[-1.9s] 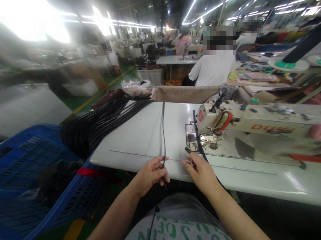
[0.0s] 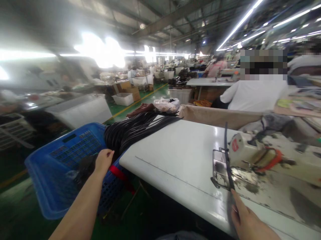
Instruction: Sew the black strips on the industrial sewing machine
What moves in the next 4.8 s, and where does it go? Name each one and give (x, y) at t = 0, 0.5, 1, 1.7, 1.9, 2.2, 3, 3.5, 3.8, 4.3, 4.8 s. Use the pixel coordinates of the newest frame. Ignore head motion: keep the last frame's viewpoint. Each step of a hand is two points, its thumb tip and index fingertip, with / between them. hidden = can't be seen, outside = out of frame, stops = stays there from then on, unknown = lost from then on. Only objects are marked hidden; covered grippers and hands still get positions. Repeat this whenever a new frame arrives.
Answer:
black strip: (230, 179) (231, 184) (234, 192) (232, 191) (231, 186) (231, 186) (228, 171) (226, 166) (225, 166) (222, 163) (218, 138)
small thread snips: hidden hidden (246, 207) outside outside hidden hidden hidden hidden hidden (280, 217)
left hand: (112, 151)/(113, 154) (197, 175)/(202, 171) (221, 189)/(232, 185) (218, 187)/(231, 183) (218, 187)/(231, 182) (221, 189)/(232, 182) (224, 188)/(230, 181) (223, 183)/(228, 177) (223, 179)/(228, 175) (219, 165)/(224, 164) (224, 163)/(224, 163)
right hand: (236, 209)/(229, 192) (237, 213)/(233, 193) (248, 208)/(242, 199) outside outside (278, 204)/(279, 222) (271, 203)/(277, 225) (268, 203)/(274, 225) stops

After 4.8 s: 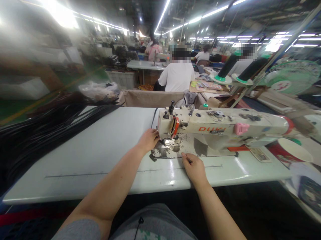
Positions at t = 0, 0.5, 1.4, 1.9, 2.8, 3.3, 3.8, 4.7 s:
black strip: (154, 117) (146, 119) (145, 125) (132, 134) (133, 156) (152, 187) (156, 183) (157, 187)
black strip: hidden hidden hidden hidden hidden (287, 219) (303, 224) (267, 188)
small thread snips: (188, 159) (188, 159) (189, 160) (221, 181) (277, 218) (263, 217) (278, 225) (248, 197)
left hand: (160, 137)/(161, 136) (158, 143)/(159, 143) (165, 153)/(164, 151) (163, 164)/(163, 153) (166, 167)/(166, 159) (166, 166)/(167, 158) (166, 167)/(166, 158) (167, 166)/(169, 161)
right hand: (183, 153)/(186, 164) (183, 153)/(186, 165) (184, 154)/(189, 166) (208, 177)/(203, 188) (269, 207)/(270, 209) (253, 204)/(250, 206) (264, 206)/(255, 207) (237, 187)/(234, 186)

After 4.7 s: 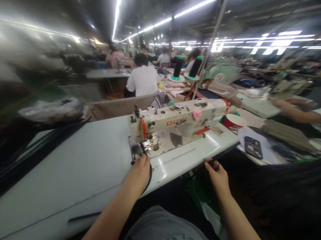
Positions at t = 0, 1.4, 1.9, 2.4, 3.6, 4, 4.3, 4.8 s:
black strip: (144, 191) (137, 138) (131, 129) (130, 126) (131, 119) (132, 117) (132, 118) (129, 121)
black strip: (223, 153) (172, 153) (172, 154) (172, 156) (149, 165) (149, 164) (149, 164) (147, 160)
small thread snips: (215, 165) (183, 158) (181, 157) (182, 158) (158, 171) (156, 168) (156, 167) (154, 164)
left hand: (150, 167)/(150, 161) (147, 160)/(149, 155) (146, 160)/(149, 156) (147, 160)/(149, 157) (140, 137)/(138, 129) (140, 137)/(140, 131) (138, 136)/(139, 132) (134, 134)/(134, 134)
right hand: (206, 160)/(205, 161) (172, 157)/(173, 156) (171, 157)/(173, 156) (171, 158)/(172, 157) (153, 171)/(149, 162) (152, 168)/(149, 160) (151, 167)/(149, 159) (151, 164)/(148, 157)

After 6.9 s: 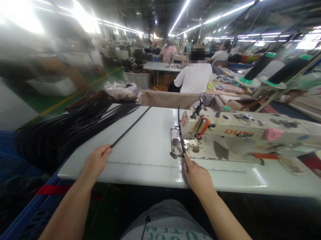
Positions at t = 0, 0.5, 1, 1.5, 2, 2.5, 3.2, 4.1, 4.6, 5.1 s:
black strip: (183, 148) (183, 147) (183, 148) (183, 148) (183, 146) (183, 145) (182, 144) (182, 144) (179, 141) (170, 118)
bundle of black strips: (68, 131) (68, 131) (68, 131) (69, 129) (60, 132) (54, 132) (85, 128) stops
left hand: (109, 148)/(110, 146) (20, 180)/(12, 188) (31, 174)/(26, 175) (94, 137)/(107, 130) (90, 123)/(98, 120) (96, 122)/(100, 122) (155, 152)/(161, 146) (176, 151)/(182, 146) (175, 143)/(180, 141) (180, 136)/(180, 134)

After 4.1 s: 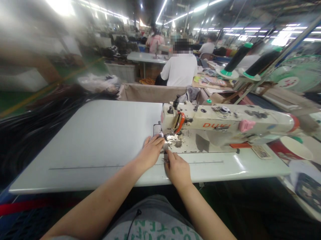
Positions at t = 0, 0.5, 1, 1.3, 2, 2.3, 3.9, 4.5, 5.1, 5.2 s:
black strip: (165, 139) (163, 136) (153, 112) (152, 113) (145, 118) (146, 121) (134, 144) (134, 146) (157, 175) (157, 176)
black strip: hidden hidden hidden hidden hidden hidden hidden (298, 217) (286, 213) (262, 211)
small thread snips: (167, 159) (167, 159) (167, 160) (167, 160) (168, 161) (171, 159) (287, 221) (284, 217) (260, 214) (232, 204)
left hand: (159, 146)/(166, 141) (159, 138)/(164, 136) (163, 131)/(164, 129) (161, 134)/(162, 132) (160, 141)/(160, 141) (162, 144)/(163, 144) (165, 159)/(164, 154) stops
right hand: (169, 161)/(167, 150) (169, 161)/(167, 150) (170, 161)/(167, 154) (170, 161)/(167, 153) (169, 161)/(167, 155) (173, 160)/(168, 154) (278, 208)/(281, 211) (273, 203)/(272, 204) (252, 198)/(247, 201) (230, 193)/(230, 198)

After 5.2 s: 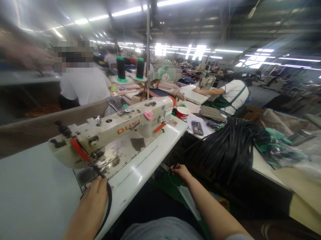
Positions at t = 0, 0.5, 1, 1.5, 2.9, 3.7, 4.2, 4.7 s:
black strip: (107, 215) (109, 208) (117, 197) (104, 176) (77, 153) (70, 146) (73, 139) hidden
black strip: (188, 155) (192, 144) (173, 141) (145, 162) (132, 171) (131, 173) (113, 185) (109, 181)
small thread snips: (177, 166) (187, 155) hidden hidden hidden (142, 175) (125, 187) (119, 182)
left hand: (107, 188)/(107, 179) (109, 187)/(108, 180) (101, 188)/(109, 178) (102, 182)/(106, 175) (105, 181)/(107, 177) (99, 179)/(101, 171) (88, 162)/(88, 153) unknown
right hand: (173, 161)/(175, 163) (181, 148)/(178, 152) (163, 151)/(166, 152) (147, 172)/(149, 169) (132, 176)/(134, 172) (131, 177)/(131, 174) (118, 189)/(112, 179) (114, 184)/(109, 178)

